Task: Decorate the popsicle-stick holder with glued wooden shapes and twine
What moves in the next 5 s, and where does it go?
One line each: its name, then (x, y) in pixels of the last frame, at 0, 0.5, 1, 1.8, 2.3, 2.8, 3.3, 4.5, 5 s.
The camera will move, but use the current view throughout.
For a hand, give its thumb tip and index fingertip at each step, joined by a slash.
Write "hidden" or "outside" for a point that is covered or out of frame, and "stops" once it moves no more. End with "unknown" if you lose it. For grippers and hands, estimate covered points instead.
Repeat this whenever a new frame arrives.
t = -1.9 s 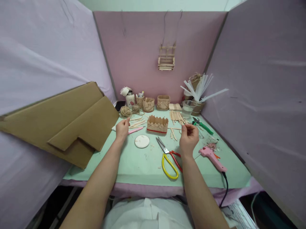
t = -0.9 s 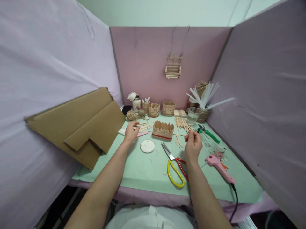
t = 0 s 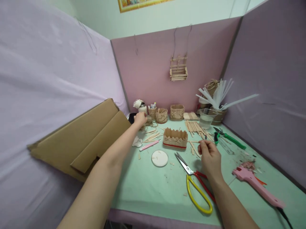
tightly wound jute twine ball: (149, 120) (148, 117) (150, 128) (158, 167) (160, 174) (164, 186) (143, 168) (148, 165) (147, 164)
right hand: (202, 140)/(200, 144) (200, 140)/(197, 143) (197, 142)/(195, 146) (171, 179)/(160, 170) (171, 189)/(162, 176) (180, 184)/(179, 189) (182, 164)/(178, 163) (174, 157)/(173, 161) (172, 160)/(171, 164)

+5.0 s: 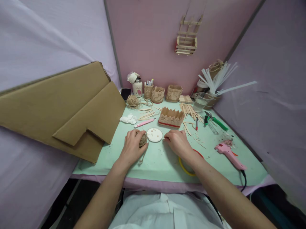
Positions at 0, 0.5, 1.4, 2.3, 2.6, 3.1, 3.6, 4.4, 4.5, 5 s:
tightly wound jute twine ball: (142, 140) (142, 141) (142, 139) (156, 144) (161, 147) (157, 142) (148, 136) stops
round white lid: (154, 135) (154, 135) (174, 96) (175, 106) stops
scissors with red and yellow handles: (185, 159) (185, 159) (185, 159) (185, 159) (185, 159) (185, 159) (185, 159) (188, 151) (187, 151) (194, 149)
left hand: (145, 143)/(147, 133) (145, 143)/(146, 133) (145, 141)/(146, 132) (160, 145)/(159, 135) (165, 150)/(165, 139) (156, 148)/(163, 131) (167, 136)/(167, 125) (174, 128)/(172, 125) (173, 128)/(171, 126) (170, 123)/(166, 122)
right hand: (166, 137)/(165, 141) (164, 136)/(159, 133) (178, 99)/(178, 100) (166, 156)/(161, 148) (174, 155)/(172, 158) (187, 130)/(182, 131) (182, 132)/(177, 135) (189, 159)/(192, 158) (189, 157)/(191, 157) (194, 154)/(196, 152)

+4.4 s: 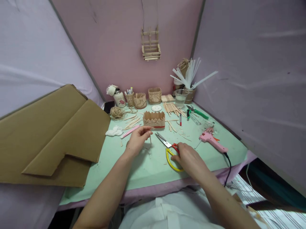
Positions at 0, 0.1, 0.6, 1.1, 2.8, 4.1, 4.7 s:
left hand: (153, 132)/(153, 129) (153, 132)/(151, 130) (148, 128)/(146, 127) (151, 130)/(149, 130) (153, 132)/(151, 133) (156, 135)/(157, 132) (159, 133)/(161, 133)
right hand: (176, 156)/(178, 155) (176, 155)/(177, 154) (178, 151)/(179, 148) (167, 158)/(172, 149) unknown

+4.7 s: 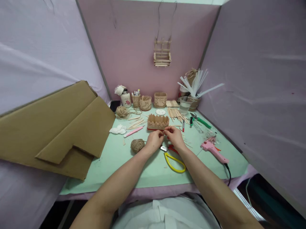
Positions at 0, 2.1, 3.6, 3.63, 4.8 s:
right hand: (164, 131)/(165, 130) (158, 134)/(159, 134) (156, 129)/(152, 129) stops

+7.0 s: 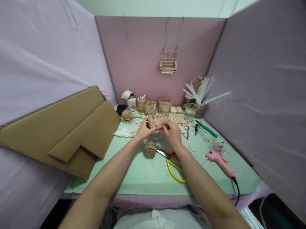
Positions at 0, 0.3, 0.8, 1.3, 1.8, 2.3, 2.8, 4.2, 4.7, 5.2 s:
popsicle-stick holder with red stripe: (158, 122) (158, 123) (159, 122) (164, 126) (162, 126) (160, 123) (163, 125) (170, 130) stops
pink hot glue gun: (219, 162) (219, 162) (219, 162) (219, 162) (219, 162) (221, 160) (218, 155) (182, 146) stops
right hand: (163, 125)/(162, 127) (163, 129)/(162, 131) (164, 132)/(178, 122) (161, 132)/(177, 122) (169, 137)/(180, 126) (221, 159)/(231, 155) (216, 154)/(216, 153) (182, 151)/(176, 154) stops

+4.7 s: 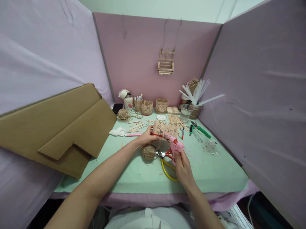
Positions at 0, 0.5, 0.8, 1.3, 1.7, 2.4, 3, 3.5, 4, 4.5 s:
popsicle-stick holder with red stripe: (165, 130) (165, 130) (165, 130) (165, 130) (164, 130) (163, 128) (161, 125) stops
pink hot glue gun: (175, 145) (175, 144) (174, 145) (174, 145) (174, 146) (200, 145) (212, 160) stops
left hand: (160, 139)/(158, 127) (160, 138)/(157, 127) (160, 138)/(157, 127) (160, 138)/(157, 127) (160, 138)/(156, 126) (159, 135)/(155, 125) (158, 132)/(153, 124) stops
right hand: (176, 150)/(172, 155) (175, 150)/(170, 154) (175, 150)/(170, 153) (175, 151)/(169, 152) (175, 152)/(169, 154) (199, 150)/(196, 150) (166, 139)/(168, 135) (163, 132)/(160, 128) (176, 126)/(174, 125) (165, 130)/(163, 128)

